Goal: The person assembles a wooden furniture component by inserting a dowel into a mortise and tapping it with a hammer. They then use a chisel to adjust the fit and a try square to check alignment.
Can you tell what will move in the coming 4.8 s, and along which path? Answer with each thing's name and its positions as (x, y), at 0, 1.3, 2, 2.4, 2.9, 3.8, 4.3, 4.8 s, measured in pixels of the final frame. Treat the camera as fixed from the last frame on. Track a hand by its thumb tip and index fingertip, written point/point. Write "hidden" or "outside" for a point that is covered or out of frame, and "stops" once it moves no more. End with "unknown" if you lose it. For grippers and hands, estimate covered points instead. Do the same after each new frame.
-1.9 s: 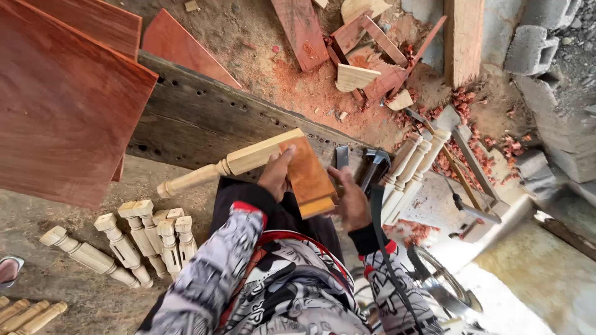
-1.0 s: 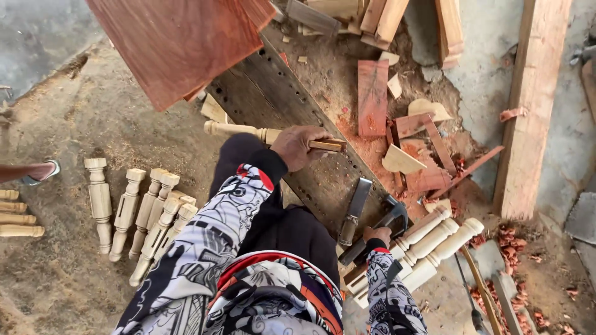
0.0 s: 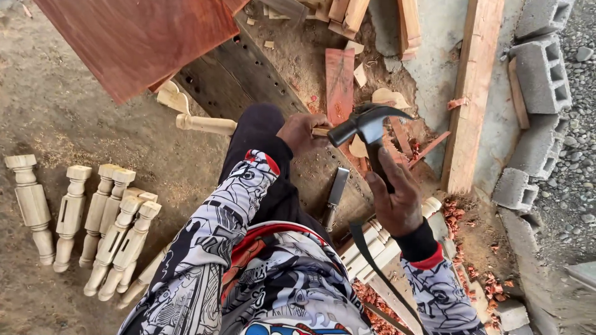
reddish wooden rail with tenon: (320, 132) (313, 127) hidden hidden hidden (324, 147) (316, 208) (322, 216)
pale turned wooden leg: (222, 126) (220, 125) (219, 123) (219, 122) (221, 126) (261, 151) (267, 158) (274, 164)
claw hammer: (374, 149) (354, 144) (352, 143) (347, 145) (335, 140) (385, 261) (382, 277) (382, 277)
left hand: (333, 143)/(329, 133) (328, 138)/(321, 129) (325, 135)/(323, 127) (325, 136)/(320, 127) (324, 139)/(320, 125) (320, 135)/(325, 133) (312, 238)/(323, 229) (315, 186)/(331, 162)
right hand: (370, 175)/(384, 148) (353, 169)/(361, 142) (351, 170)/(358, 143) (345, 174)/(353, 148) (342, 172)/(345, 144) (379, 257)/(387, 257) (351, 251)/(345, 245) (342, 231)/(330, 229)

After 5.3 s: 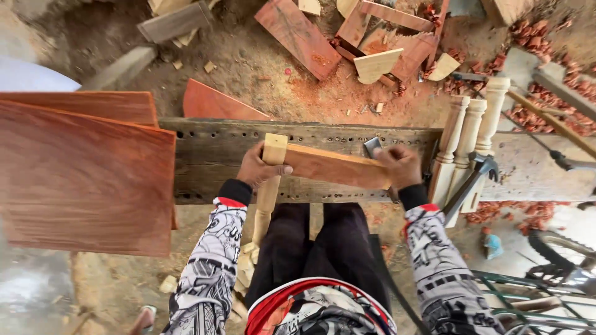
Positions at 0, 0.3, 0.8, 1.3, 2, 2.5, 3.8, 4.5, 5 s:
reddish wooden rail with tenon: (337, 167) (312, 180) (320, 221) (323, 233) (287, 152) (278, 137) (248, 130) stops
pale turned wooden leg: (268, 186) (238, 234) (245, 253) (243, 273) (230, 198) (227, 181) (191, 177) stops
claw hammer: (468, 186) (468, 186) (468, 186) (468, 186) (468, 186) (468, 186) (441, 195) (471, 177) (479, 174)
narrow chisel with red-brown handle: hidden hidden hidden hidden hidden hidden (404, 180) (398, 175) (437, 225)
left hand: (290, 171)/(283, 146) (249, 166)/(249, 171) (247, 187)/(253, 195) (254, 186)/(264, 194) (240, 148)/(232, 146) (235, 135)/(221, 135) (390, 187)/(382, 176) (393, 183)/(383, 173) (428, 205)/(427, 196)
right hand: (376, 154)/(383, 160) (369, 182)/(364, 172) (376, 248)/(373, 222) (375, 289)/(382, 245) (367, 237)/(368, 230) (364, 243)/(367, 237) (435, 200)/(443, 200) (445, 188)/(460, 182) (435, 207)/(427, 207)

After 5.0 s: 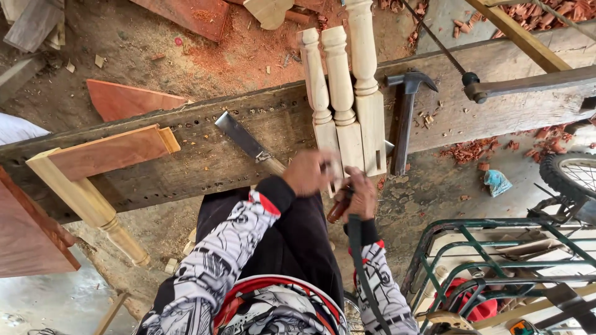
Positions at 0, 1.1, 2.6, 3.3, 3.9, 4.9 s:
pale turned wooden leg with open mortises: (322, 116) (237, 211) (187, 213) (183, 201) (187, 218) (173, 252)
narrow chisel with red-brown handle: (345, 195) (317, 242) (216, 198) (216, 237) (252, 244) (273, 274)
left hand: (334, 171)/(336, 158) (179, 184)/(195, 182) (199, 208)/(210, 181) (215, 212)/(181, 187) (220, 223)/(190, 194) (193, 261)/(206, 225)
right hand: (351, 169)/(347, 168) (345, 211)/(331, 193) (206, 165)/(208, 158) (207, 208)/(211, 196) (241, 205)/(242, 188) (266, 237)/(264, 223)

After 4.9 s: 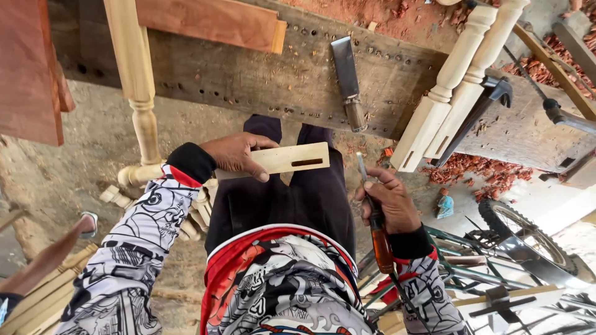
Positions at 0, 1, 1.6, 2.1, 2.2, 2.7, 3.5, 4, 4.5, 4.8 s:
claw hammer: (473, 116) (473, 116) (473, 116) (473, 116) (473, 116) (482, 126) (505, 182) (419, 219) (408, 221) (392, 239)
pale turned wooden leg with open mortises: (256, 162) (271, 145) (286, 89) (285, 94) stops
narrow chisel with red-brown handle: (375, 219) (382, 219) (323, 215) (313, 188) (324, 188) (352, 181) (333, 165) (332, 148) stops
left hand: (264, 181)/(280, 151) (271, 173)/(279, 126) (279, 113)/(272, 84) (330, 204)/(345, 193) (346, 211)/(357, 202) (376, 198)/(366, 194) (355, 182)/(348, 178) (345, 163)/(345, 158) (350, 153)/(339, 149) (347, 156)/(340, 154)
right hand: (368, 183)/(362, 172) (385, 188)/(380, 172) (342, 181)/(337, 171) (311, 152)/(305, 154) (325, 150)/(319, 150) (453, 157)/(468, 153) (456, 187)/(457, 191) (376, 215)/(377, 222) (365, 218)/(369, 225) (374, 232)/(364, 221)

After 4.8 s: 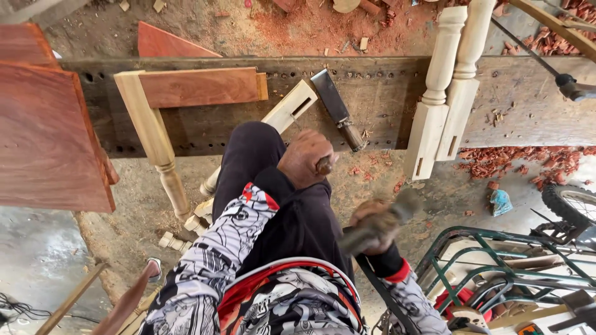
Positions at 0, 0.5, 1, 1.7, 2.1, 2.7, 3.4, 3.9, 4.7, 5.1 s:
claw hammer: (377, 228) (348, 236) (379, 237) (341, 217) (315, 170) (377, 208) (368, 206) (354, 204) (329, 166) (309, 155)
narrow chisel with red-brown handle: (315, 154) (313, 151) (315, 143) (308, 146) (299, 136) (352, 85) (312, 138) (306, 143) (291, 125) (289, 129)
left hand: (333, 161)/(325, 160) (336, 154)/(325, 152) (338, 146)/(327, 144) (329, 150)/(319, 148) (324, 157)/(316, 149) (368, 106)/(354, 98) (332, 153)/(319, 147) (326, 157)/(315, 149) (315, 142)/(300, 132) (309, 153)/(302, 141)
right hand: (372, 226)/(363, 218) (333, 243)/(336, 235) (349, 219)/(351, 219) (324, 216)/(323, 199) (312, 199)/(327, 204) (373, 223)/(350, 224) (361, 224)/(344, 224) (346, 225)/(334, 213) (323, 190)/(315, 180) (308, 190)/(322, 193)

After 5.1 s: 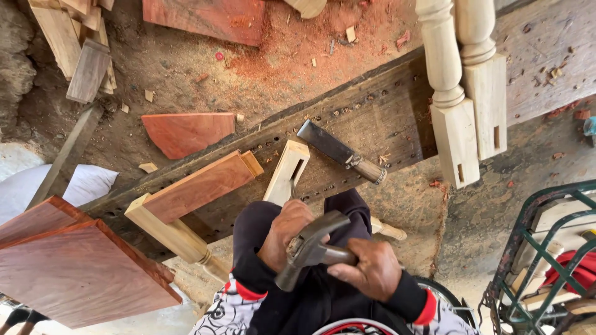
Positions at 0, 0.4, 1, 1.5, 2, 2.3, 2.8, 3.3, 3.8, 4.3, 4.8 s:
claw hammer: (324, 251) (360, 226) (439, 144) (404, 134) (407, 169) (400, 168) (374, 135) (423, 133) (366, 141) (402, 182) (436, 232)
narrow chisel with red-brown handle: (294, 228) (322, 178) (340, 133) (338, 130) (338, 124) (333, 131) (337, 121) (335, 123) (328, 121) (305, 147) (318, 233)
left hand: (324, 243)/(311, 238) (349, 193)/(336, 186) (364, 149)/(346, 139) (357, 144)/(346, 134) (365, 136)/(347, 127) (360, 137)/(343, 139) (367, 128)/(355, 118) (364, 129)/(349, 125) (353, 129)/(341, 122) (338, 158)/(319, 164) (349, 231)/(332, 230)
right hand: (338, 284)/(357, 268) (368, 250)/(361, 252) (440, 157)/(417, 168) (403, 146)/(397, 166) (412, 189)/(401, 199) (405, 193)/(393, 201) (386, 146)/(386, 161) (419, 130)/(413, 148) (386, 152)/(388, 156) (400, 195)/(395, 218) (409, 248)/(411, 246)

